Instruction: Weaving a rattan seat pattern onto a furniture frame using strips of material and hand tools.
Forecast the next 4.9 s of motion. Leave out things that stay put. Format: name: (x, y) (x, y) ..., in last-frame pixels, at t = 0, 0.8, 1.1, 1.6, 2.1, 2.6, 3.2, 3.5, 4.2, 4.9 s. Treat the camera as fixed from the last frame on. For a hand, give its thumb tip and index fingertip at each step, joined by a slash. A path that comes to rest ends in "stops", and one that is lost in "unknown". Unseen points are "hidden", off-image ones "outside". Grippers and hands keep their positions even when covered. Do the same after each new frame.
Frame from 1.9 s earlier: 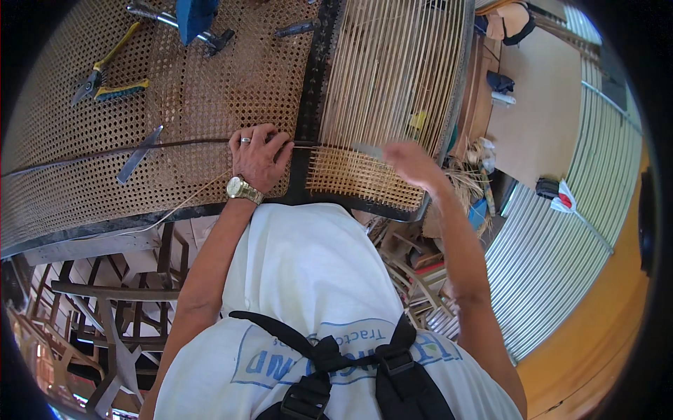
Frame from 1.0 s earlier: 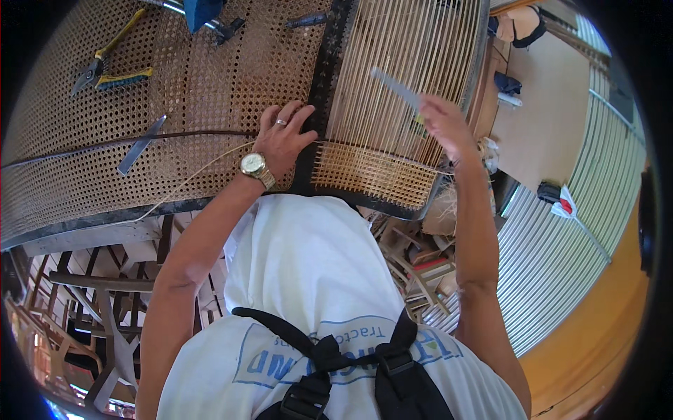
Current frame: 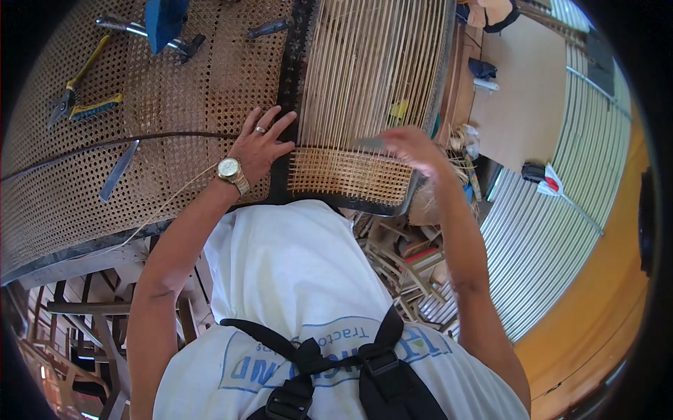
flat metal blade: (374, 143) (415, 162) (412, 161) (438, 119) (463, 139) (455, 127) (396, 108) (492, 161) (434, 157) hidden
long dark weaving rod: (205, 133) (205, 133) (205, 133) (205, 133) (205, 133) (214, 140) (193, 142) (209, 147) (195, 137) (198, 83)
left hand: (276, 148)/(286, 147) (215, 109)/(214, 92) (218, 104)/(209, 85) (214, 94)/(200, 84) (213, 90)/(199, 80) (278, 148)/(275, 138) (263, 143)/(264, 135) (253, 143)/(252, 136) (258, 138)/(249, 134) (202, 81)/(187, 83)
right hand: (387, 136)/(383, 135) (433, 153)/(428, 146) (433, 147)/(428, 142) (444, 138)/(439, 135) (470, 157)/(465, 149) (465, 149)/(459, 140) (424, 122)/(416, 117) (513, 149)/(511, 146) (423, 163)/(425, 162) (431, 140)/(435, 143)

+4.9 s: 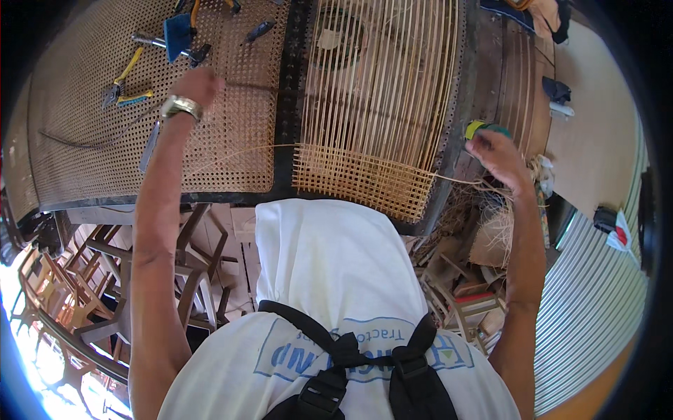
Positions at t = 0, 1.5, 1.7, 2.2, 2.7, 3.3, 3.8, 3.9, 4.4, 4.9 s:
flat metal blade: hidden (375, 181) (389, 210) (343, 166) (235, 176) (176, 62) (148, 66) stops
long dark weaving rod: (216, 83) (216, 42) (216, 42) (216, 42) (216, 42) (216, 42) (216, 42) (216, 42) (216, 42) (194, 44)
black and yellow screwdriver: outside outside outside outside outside outside outside (228, 57) (199, 192) (189, 208)
left hand: (222, 81)/(213, 82) (345, 207)/(353, 197) (349, 215)/(357, 211) (312, 194)/(310, 197) (202, 175)/(218, 167) (174, 85)/(171, 87) (197, 84)/(184, 53) (237, 122)/(219, 78) (213, 194)/(219, 193) (201, 204)/(205, 202)
right hand: (465, 147)/(473, 152) (394, 171)/(377, 167) (365, 200)/(357, 196) (347, 158)/(348, 155) (251, 143)/(252, 136) outside outside (260, 72)/(264, 65) (195, 26)/(201, 20) (219, 31)/(219, 28)

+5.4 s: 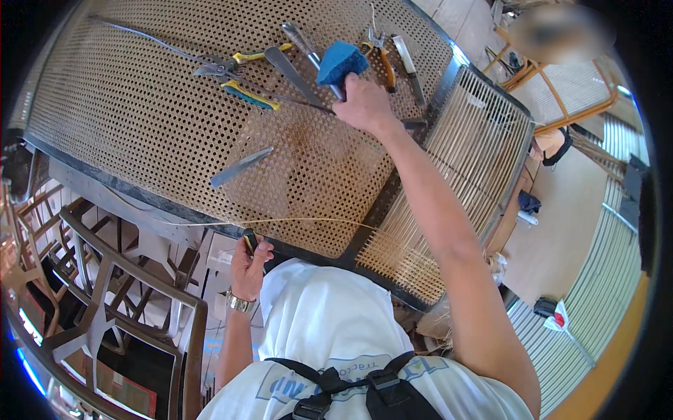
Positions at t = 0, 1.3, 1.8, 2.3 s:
black and yellow screwdriver: (250, 241) (377, 233) (378, 231) (388, 242)
steel hammer: (319, 63) (454, 231) (442, 222) (446, 231)
left hand: (262, 245)/(261, 240) (378, 220)/(368, 210) (378, 224)/(370, 215) (389, 231)/(379, 222)
right hand: (339, 104)/(350, 92) (468, 236)/(461, 224) (454, 227)/(446, 217) (458, 233)/(449, 223)

